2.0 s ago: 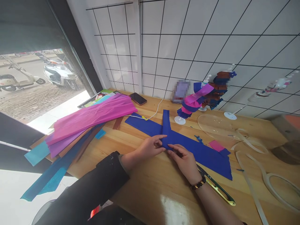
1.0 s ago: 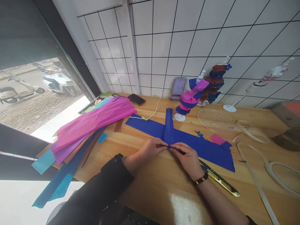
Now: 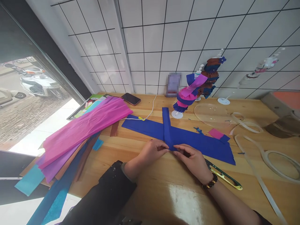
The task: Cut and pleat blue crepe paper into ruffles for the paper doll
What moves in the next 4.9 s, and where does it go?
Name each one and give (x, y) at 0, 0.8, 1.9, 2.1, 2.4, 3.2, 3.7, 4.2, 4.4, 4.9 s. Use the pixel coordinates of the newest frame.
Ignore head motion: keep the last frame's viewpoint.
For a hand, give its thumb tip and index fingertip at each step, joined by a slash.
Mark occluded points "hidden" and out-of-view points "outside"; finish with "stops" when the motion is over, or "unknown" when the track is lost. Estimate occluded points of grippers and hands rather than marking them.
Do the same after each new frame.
left hand: (168, 150)/(170, 150) (169, 150)/(169, 149) (171, 153)/(169, 136) (172, 153)/(170, 136) (171, 153)/(170, 136) (170, 150)/(172, 146) (169, 149)/(171, 148) (169, 150)/(172, 148) (170, 150)/(172, 150) (170, 149)/(171, 147)

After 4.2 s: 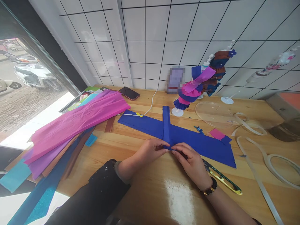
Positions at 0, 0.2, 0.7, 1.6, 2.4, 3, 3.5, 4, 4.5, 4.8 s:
left hand: (167, 150)/(170, 148) (168, 150)/(170, 150) (168, 149)/(169, 146) (169, 150)/(169, 147) (171, 150)/(169, 145) (170, 151)/(167, 133) (170, 150)/(166, 133) (169, 152)/(169, 134) (167, 150)/(169, 136) (167, 150)/(170, 147)
right hand: (175, 152)/(171, 150) (174, 152)/(171, 149) (175, 151)/(173, 149) (174, 151)/(171, 148) (175, 151)/(176, 149) (173, 151)/(174, 144) (174, 151)/(175, 143) (173, 153)/(172, 145) stops

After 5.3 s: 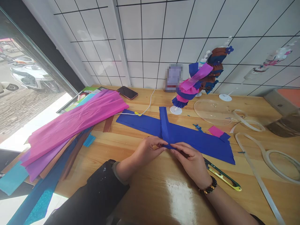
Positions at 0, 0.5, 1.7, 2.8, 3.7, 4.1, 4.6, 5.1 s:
left hand: (166, 148)/(170, 145) (166, 148)/(168, 148) (166, 147)/(168, 145) (168, 148)/(166, 141) (169, 150)/(167, 135) (169, 149)/(167, 133) (166, 145)/(166, 135) (169, 148)/(169, 143)

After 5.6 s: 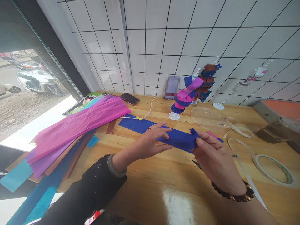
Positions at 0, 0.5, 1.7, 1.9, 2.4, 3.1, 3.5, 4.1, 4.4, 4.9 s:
narrow blue crepe paper strip: (177, 139) (173, 159) (148, 161) (148, 161) (154, 163) (158, 163) stops
left hand: (171, 149)/(170, 142) (175, 168)/(170, 151) (164, 136)/(164, 136) (163, 137)/(162, 136) (164, 136)/(162, 137) (163, 137)/(163, 137) (162, 136)/(163, 136) (162, 136)/(163, 135) (162, 136)/(164, 135) (162, 132)/(162, 137)
right hand: (196, 140)/(194, 134) (191, 124)/(185, 122) (165, 138)/(162, 136) (165, 138)/(161, 136) (164, 139)/(162, 137) (167, 139)/(165, 136) stops

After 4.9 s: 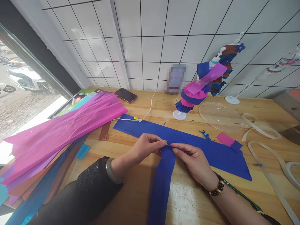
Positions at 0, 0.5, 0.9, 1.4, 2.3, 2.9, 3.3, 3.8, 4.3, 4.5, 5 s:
left hand: (168, 142)/(168, 147) (168, 146)/(166, 145) (169, 148)/(169, 146) stops

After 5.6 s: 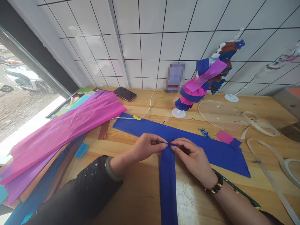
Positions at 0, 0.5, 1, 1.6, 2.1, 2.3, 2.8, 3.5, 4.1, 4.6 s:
narrow blue crepe paper strip: (168, 185) (169, 185) (171, 185) (170, 186) (171, 186) (172, 185) (170, 185) (172, 186) (172, 189) (170, 193)

